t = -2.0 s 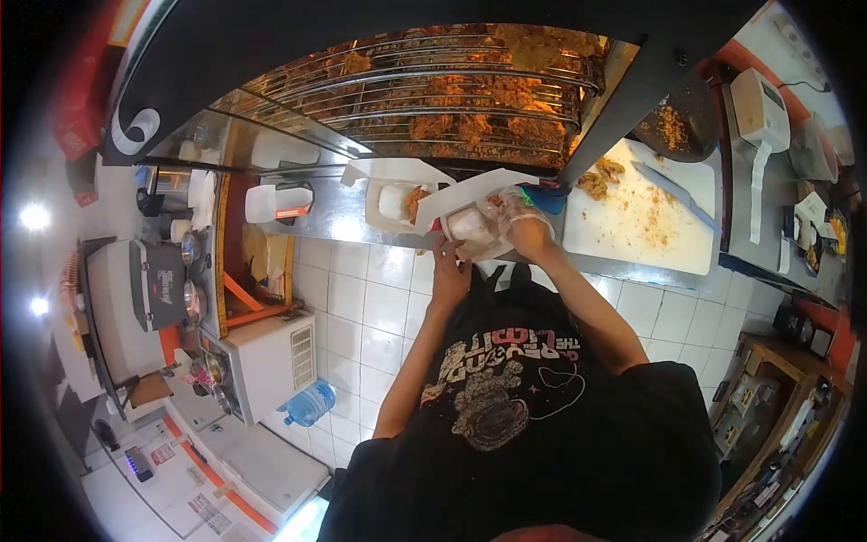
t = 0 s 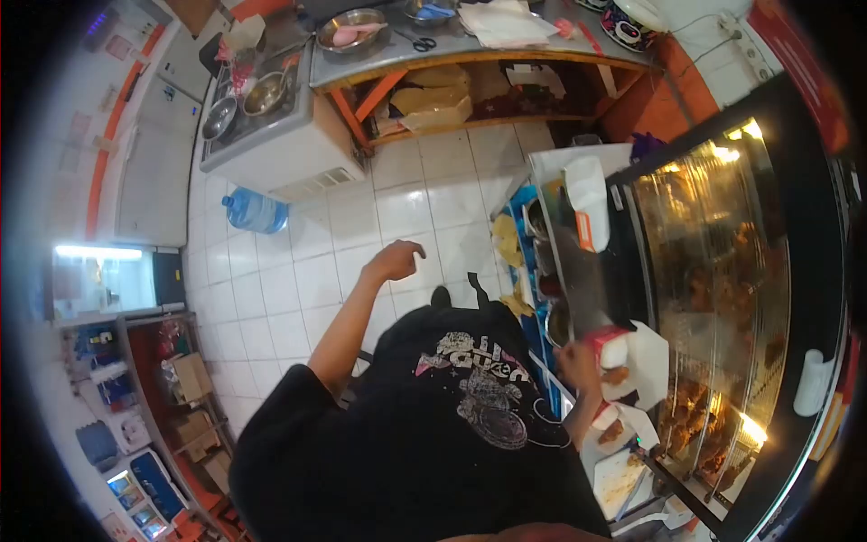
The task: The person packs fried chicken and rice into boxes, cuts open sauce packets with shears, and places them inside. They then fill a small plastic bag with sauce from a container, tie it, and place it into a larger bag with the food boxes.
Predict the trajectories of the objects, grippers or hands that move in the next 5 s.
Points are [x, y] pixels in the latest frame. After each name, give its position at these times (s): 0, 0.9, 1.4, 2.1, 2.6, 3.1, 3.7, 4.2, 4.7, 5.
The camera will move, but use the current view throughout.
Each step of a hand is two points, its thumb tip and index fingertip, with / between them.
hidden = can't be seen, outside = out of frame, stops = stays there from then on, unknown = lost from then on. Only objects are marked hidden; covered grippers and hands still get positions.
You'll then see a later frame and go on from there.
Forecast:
small pink rice mold: [565, 27] [567, 34] [497, 14] [503, 22] stops
large steel sauce bowl with pink ladle: [351, 30] [351, 30] [351, 30] [351, 30] [351, 34] [350, 32] [259, 64] [264, 69] [272, 75] [272, 73]
left hand: [412, 269]/[421, 260] [349, 231]/[348, 235] [360, 148]/[355, 154] [405, 299]/[407, 303] [353, 207]/[355, 214] [257, 123]/[255, 128] [264, 109]/[265, 106] [263, 109]/[267, 105] [262, 100]/[270, 102] [265, 98]/[271, 99]
right hand: [558, 357]/[560, 364] [560, 39]/[569, 29] [497, 15]/[506, 3] [384, 36]/[384, 36] [372, 45]/[372, 47] [375, 39]/[380, 39] [290, 52]/[294, 51] [294, 65]/[299, 67] [432, 24]/[430, 28] [433, 31]/[433, 32]

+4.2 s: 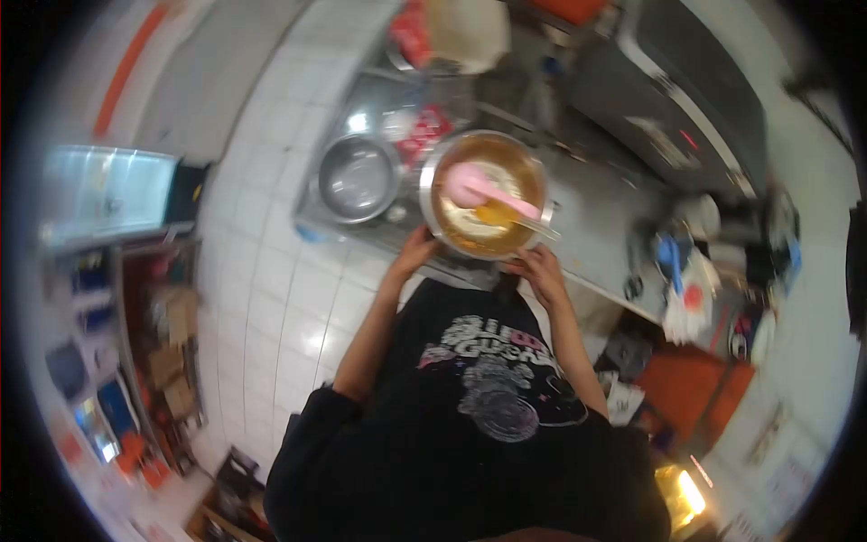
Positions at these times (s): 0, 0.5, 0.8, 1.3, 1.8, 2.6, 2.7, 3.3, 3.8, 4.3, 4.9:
large steel sauce bowl with pink ladle: [484, 194] [482, 194] [483, 191] [471, 168] [468, 176] [474, 169] stops
small steel bowl with blue ladle: [669, 255] [669, 255] [668, 244] [595, 148] [488, 121] [493, 130] stops
black-handled kitchen shears: [633, 279] [633, 279] [633, 279] [633, 279] [633, 279] [633, 279] [633, 279] [633, 279] [633, 279] [632, 276] [677, 303]
small clear plastic scrap: hidden hidden hidden hidden hidden hidden hidden [614, 179] [634, 230] hidden hidden
left hand: [441, 242]/[444, 223] [447, 229]/[450, 221] [452, 227]/[454, 218] [445, 205]/[446, 197] [442, 196]/[445, 189] [417, 208]/[421, 203] [414, 223]/[416, 224] [428, 308]/[421, 296] [420, 351]/[414, 340] [438, 324]/[436, 314] [450, 316]/[451, 309]
right hand: [529, 249]/[531, 248] [658, 269]/[653, 265] [651, 261]/[649, 260] [619, 188]/[616, 186] [524, 142]/[531, 147] [574, 157]/[567, 162] [590, 182]/[587, 182] [610, 183]/[613, 176] [644, 233]/[647, 226] [631, 291]/[633, 287] [673, 310]/[670, 304]

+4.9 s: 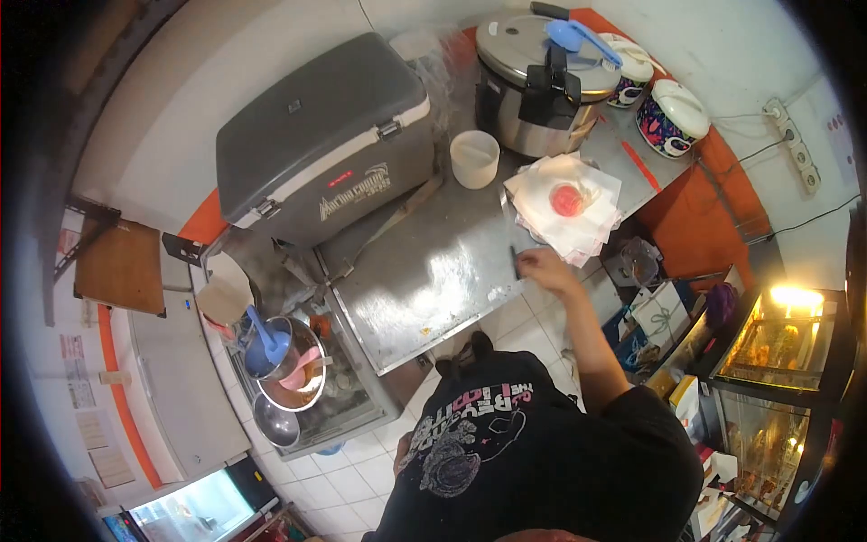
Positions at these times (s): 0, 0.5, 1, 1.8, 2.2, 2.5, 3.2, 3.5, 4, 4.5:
black-handled kitchen shears: [515, 257] [494, 58] [286, 230] [362, 401] [370, 404] [370, 404] [370, 404] [370, 404] [387, 404] [626, 528]
small clear plastic scrap: hidden hidden hidden hidden [382, 394] [475, 373] hidden hidden hidden hidden
left hand: [419, 433]/[419, 426] [407, 431]/[404, 423] [472, 461]/[467, 458] [465, 477]/[460, 471] [446, 499]/[444, 492] [417, 493]/[417, 489] [445, 442]/[436, 438] [401, 406]/[380, 400] [396, 415]/[388, 404] [616, 532]/[625, 527]
right hand: [518, 267]/[517, 263] [494, 73]/[503, 77] [288, 239]/[293, 231] [376, 398]/[376, 396] [390, 394]/[384, 392] [471, 370]/[468, 358] [663, 263]/[666, 262] [594, 327]/[587, 321] [564, 462]/[564, 456] outside

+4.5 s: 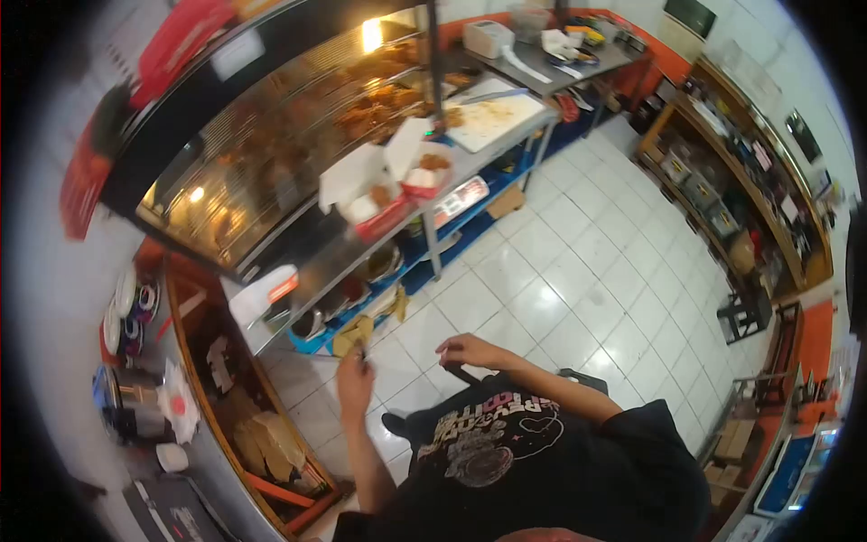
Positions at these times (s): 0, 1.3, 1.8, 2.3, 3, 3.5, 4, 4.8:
white takeaway box with rice and fried chicken: [425, 171] [425, 171] [425, 171] [425, 171] [425, 171] [424, 169] [429, 179] [493, 114]
white takeaway box with rice and fried chicken: [368, 202] [368, 202] [368, 202] [368, 202] [368, 202] [368, 202] [377, 218] [436, 133]
black-handled kitchen shears: [363, 352] [603, 119] [546, 138] [546, 138] [551, 147] [554, 153] [566, 159] [618, 171]
white paper receipt: hidden hidden [275, 119] [340, 101] [438, 65] hidden hidden hidden
sliding glass door of the food warmer: [230, 183] [230, 183] [230, 183] [259, 184] [358, 103] [380, 75] stops
left hand: [370, 368]/[364, 354] [339, 83]/[322, 94] [266, 115]/[255, 125] [328, 111]/[316, 106] [428, 76]/[425, 69] [411, 182]/[397, 190] [410, 193]/[400, 194] [481, 123]/[466, 122]
right hand: [444, 357]/[439, 355] [606, 127]/[605, 132] [558, 144]/[557, 149] [548, 147]/[549, 151] [553, 149]/[554, 153] [566, 160]/[567, 163] [570, 162]/[570, 165] [620, 173]/[618, 178]

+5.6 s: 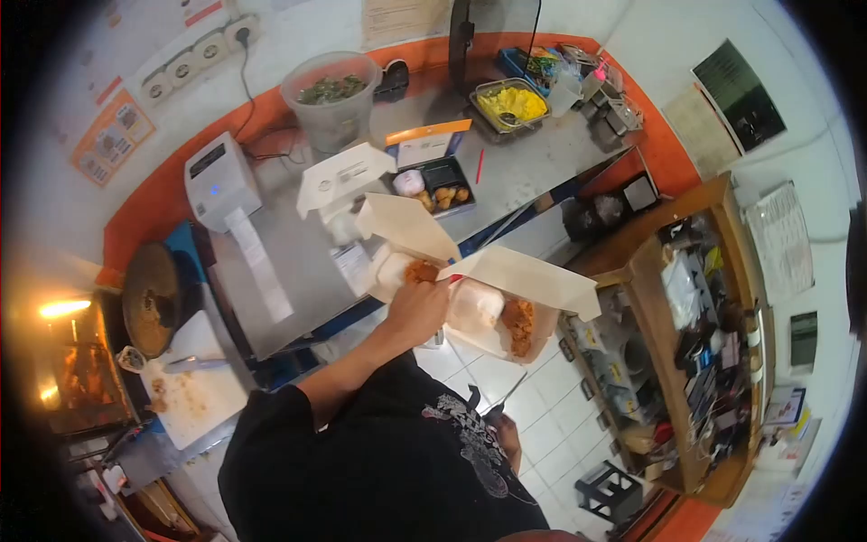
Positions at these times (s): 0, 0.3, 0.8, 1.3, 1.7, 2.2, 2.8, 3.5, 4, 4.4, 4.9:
white takeaway box with rice and fried chicken: [500, 318] [590, 244] [567, 181] [528, 152] [554, 129] [554, 129] [530, 147] [524, 150] stops
white takeaway box with rice and fried chicken: [404, 268] [515, 198] [513, 180] [481, 173] stops
black-handled kitchen shears: [501, 405] [552, 384] [621, 266] [584, 168] [585, 143] [589, 134] stops
white paper receipt: hidden hidden [539, 205] [514, 189] [558, 182] [584, 138] [551, 176] [552, 169] stops
left hand: [443, 296]/[439, 294] [548, 226]/[545, 221] [544, 178]/[539, 177] [509, 159]/[501, 159] [560, 159]/[547, 155] [580, 122]/[576, 117] [547, 164]/[547, 159] [546, 157]/[549, 149] [314, 87]/[309, 83] [351, 83]/[344, 77] [314, 91]/[301, 90]
right hand: [493, 416]/[488, 414] [543, 396]/[537, 394] [620, 282]/[620, 279] [595, 171]/[597, 170] [594, 147]/[597, 146] [587, 142]/[588, 141] [555, 172]/[545, 154] [564, 177]/[561, 166] [585, 227]/[584, 226] [576, 276]/[574, 278] [570, 262]/[567, 263]

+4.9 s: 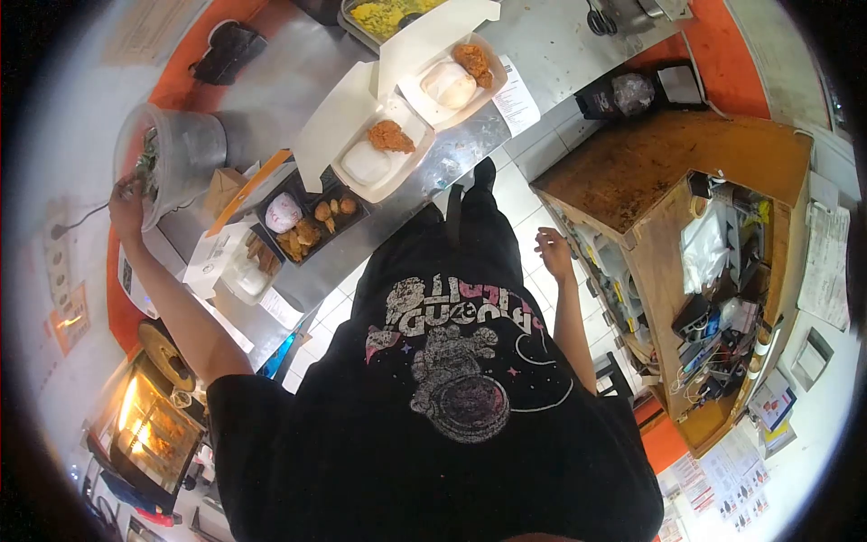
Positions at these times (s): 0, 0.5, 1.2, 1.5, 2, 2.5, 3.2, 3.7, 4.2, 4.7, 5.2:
small clear packet of greens: [135, 187] [120, 231] hidden hidden hidden hidden hidden hidden hidden hidden hidden
left hand: [139, 178]/[132, 178] [125, 217]/[118, 214] [424, 152]/[439, 127] [456, 110]/[464, 97] [556, 49]/[548, 45] [587, 15]/[575, 6] outside outside unknown
right hand: [538, 235]/[539, 230] [535, 228]/[535, 221] [543, 219]/[544, 210] [585, 154]/[581, 144] outside outside outside outside unknown

